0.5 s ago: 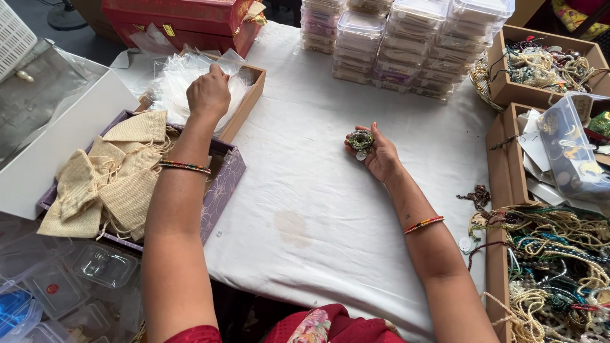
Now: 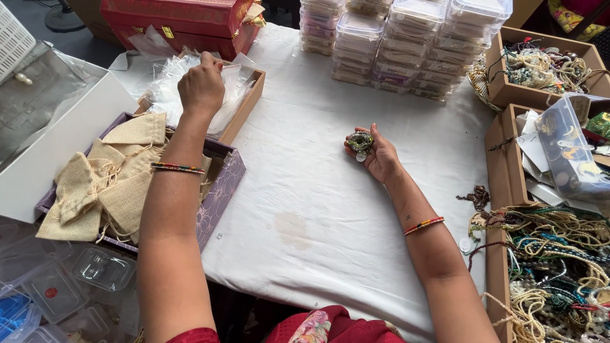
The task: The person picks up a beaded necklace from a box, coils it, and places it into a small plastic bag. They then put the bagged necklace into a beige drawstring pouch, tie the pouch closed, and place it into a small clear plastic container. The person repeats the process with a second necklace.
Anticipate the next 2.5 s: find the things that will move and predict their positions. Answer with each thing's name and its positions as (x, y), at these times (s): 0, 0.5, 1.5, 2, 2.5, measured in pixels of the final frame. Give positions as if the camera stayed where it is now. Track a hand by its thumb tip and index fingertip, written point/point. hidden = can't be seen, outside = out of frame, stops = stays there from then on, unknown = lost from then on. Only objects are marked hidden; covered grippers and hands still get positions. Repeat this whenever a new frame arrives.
small clear plastic bag: hidden hidden (325, 68) (326, 106) (332, 112)
left hand: (221, 63)/(215, 67) (255, 113)/(236, 107) (324, 73)/(327, 74) (336, 127)/(333, 129) (341, 129)/(340, 132)
right hand: (376, 125)/(355, 130) (375, 125)/(356, 129) (377, 120)/(358, 123) (374, 122)/(359, 124) (363, 129)/(352, 128)

